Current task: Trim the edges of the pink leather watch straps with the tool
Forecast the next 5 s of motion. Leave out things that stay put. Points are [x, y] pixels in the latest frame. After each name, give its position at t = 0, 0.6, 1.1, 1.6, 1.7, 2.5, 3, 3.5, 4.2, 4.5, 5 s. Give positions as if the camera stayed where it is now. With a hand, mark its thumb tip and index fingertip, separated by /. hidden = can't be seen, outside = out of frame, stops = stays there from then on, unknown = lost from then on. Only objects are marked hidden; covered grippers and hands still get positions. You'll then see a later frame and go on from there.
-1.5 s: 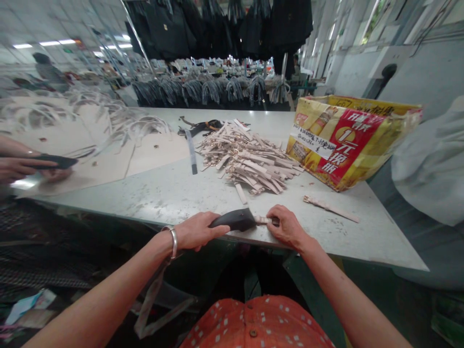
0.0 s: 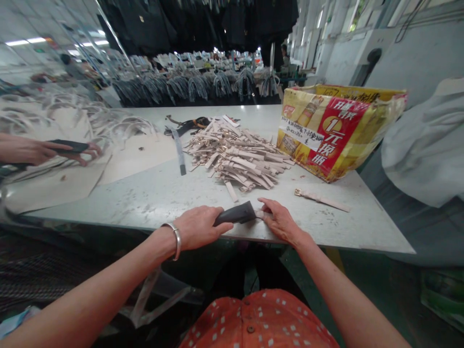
black handheld trimming tool: [236, 214] [234, 209] [232, 220] [221, 217] [223, 215] [218, 222] [218, 216] [226, 224] [218, 215] [204, 225] [202, 234]
pink leather strap with buckle: [262, 215] [260, 217] [263, 219] [258, 219] [258, 219] [258, 227] [253, 224] [259, 222] [265, 213] [309, 194] [316, 199]
left hand: [232, 226]/[222, 224] [230, 221]/[220, 222] [227, 230]/[218, 232] [216, 226]/[208, 234] [217, 225]/[210, 233] [210, 233]/[202, 242] [210, 229]/[202, 239] [219, 234]/[212, 239] [213, 226]/[208, 236] [194, 240]/[195, 237] [189, 252]/[192, 245]
right hand: [264, 216]/[257, 200] [264, 217]/[257, 201] [266, 221]/[256, 206] [259, 220]/[256, 216] [259, 220]/[256, 218] [260, 227]/[256, 230] [263, 229]/[242, 223] [259, 227]/[250, 209] [274, 218]/[265, 198] [311, 196]/[307, 184] [247, 189]/[241, 187]

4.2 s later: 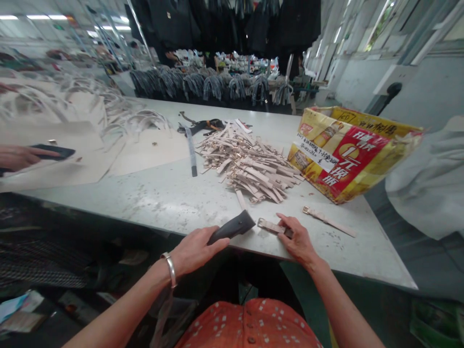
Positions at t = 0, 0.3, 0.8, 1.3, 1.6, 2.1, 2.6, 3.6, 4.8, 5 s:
black handheld trimming tool: [234, 227] [218, 235] [215, 243] [211, 246] [215, 246] [229, 239] [237, 233] [246, 230] [239, 235] [244, 228]
pink leather strap with buckle: [274, 227] [318, 213] [326, 220] stops
pink leather strap with buckle: hidden hidden [253, 196] [259, 220] [258, 225] [262, 230] [265, 231] [269, 230] stops
left hand: [230, 239]/[222, 246] [210, 250]/[207, 244] [205, 261]/[204, 252] [200, 265]/[200, 255] [204, 267]/[203, 254] [221, 254]/[215, 253] [232, 243]/[224, 246] [241, 241]/[231, 241] [234, 248]/[225, 250] [241, 241]/[233, 243]
right hand: [283, 234]/[277, 214] [320, 216]/[317, 204] [258, 201]/[252, 197] [245, 222]/[245, 221] [255, 229]/[250, 222] [256, 234]/[253, 226] [262, 236]/[257, 229] [268, 233]/[260, 231] [264, 230]/[259, 226] [265, 231]/[258, 228]

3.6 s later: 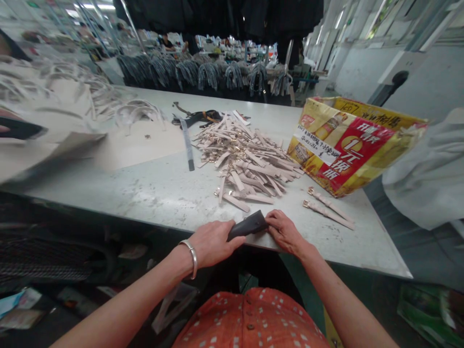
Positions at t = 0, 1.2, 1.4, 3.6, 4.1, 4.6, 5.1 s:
black handheld trimming tool: [247, 225] [240, 231] [246, 224] [223, 236] [230, 224] [241, 222] [236, 227]
pink leather strap with buckle: [270, 225] [270, 227] [271, 225] hidden [259, 228] [267, 225] [266, 228]
left hand: [243, 237]/[233, 237] [236, 245]/[227, 245] [243, 237]/[235, 238] [223, 250]/[208, 253] [226, 234]/[216, 240] [238, 233]/[229, 238] [231, 241]/[221, 244]

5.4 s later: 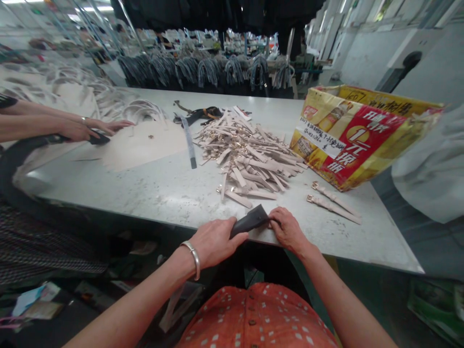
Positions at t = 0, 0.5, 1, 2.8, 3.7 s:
black handheld trimming tool: [249, 221] [246, 224] [233, 221] [210, 241] [222, 233]
pink leather strap with buckle: [271, 223] [272, 222] [268, 222] [334, 209] [334, 209]
pink leather strap with buckle: [237, 198] [237, 198] [237, 198] [232, 198] [266, 218]
left hand: [247, 235]/[236, 234] [243, 237]/[231, 237] [232, 231]/[223, 239] [199, 260]/[198, 248] [215, 249]/[211, 245]
right hand: [273, 222]/[267, 223] [272, 222]/[268, 221] [272, 223]/[267, 220] [225, 198]/[226, 190] [267, 224]/[262, 214]

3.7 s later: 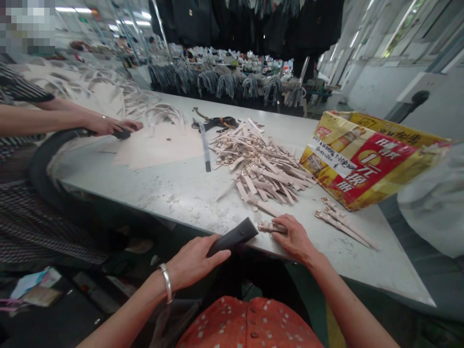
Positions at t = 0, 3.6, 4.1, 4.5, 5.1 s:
black handheld trimming tool: [235, 237] hidden [230, 239] [249, 227] [257, 221]
pink leather strap with buckle: hidden [255, 213] [279, 231] [280, 227] [285, 228]
right hand: [277, 234]/[272, 224] [255, 218]/[247, 215] [266, 227]/[260, 225] [277, 230]/[273, 217] [278, 229]/[275, 223]

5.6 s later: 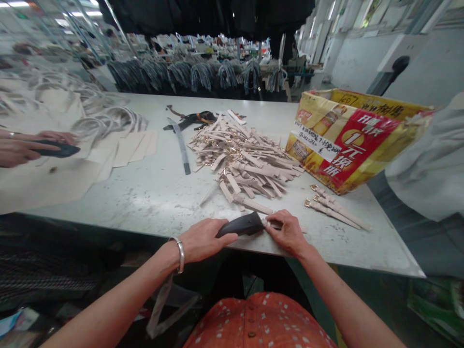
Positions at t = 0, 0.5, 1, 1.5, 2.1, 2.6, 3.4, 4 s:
left hand: [236, 235]/[228, 236] [237, 234]/[229, 239] [238, 238]/[228, 242] [238, 240]/[228, 244] [237, 242]/[226, 246] [243, 240]/[234, 239] stops
right hand: [267, 227]/[265, 222] [268, 229]/[266, 225] [270, 230]/[266, 229] [268, 229]/[270, 235] [272, 227]/[267, 218] [276, 232]/[265, 215] [276, 233]/[267, 212] [275, 232]/[272, 225]

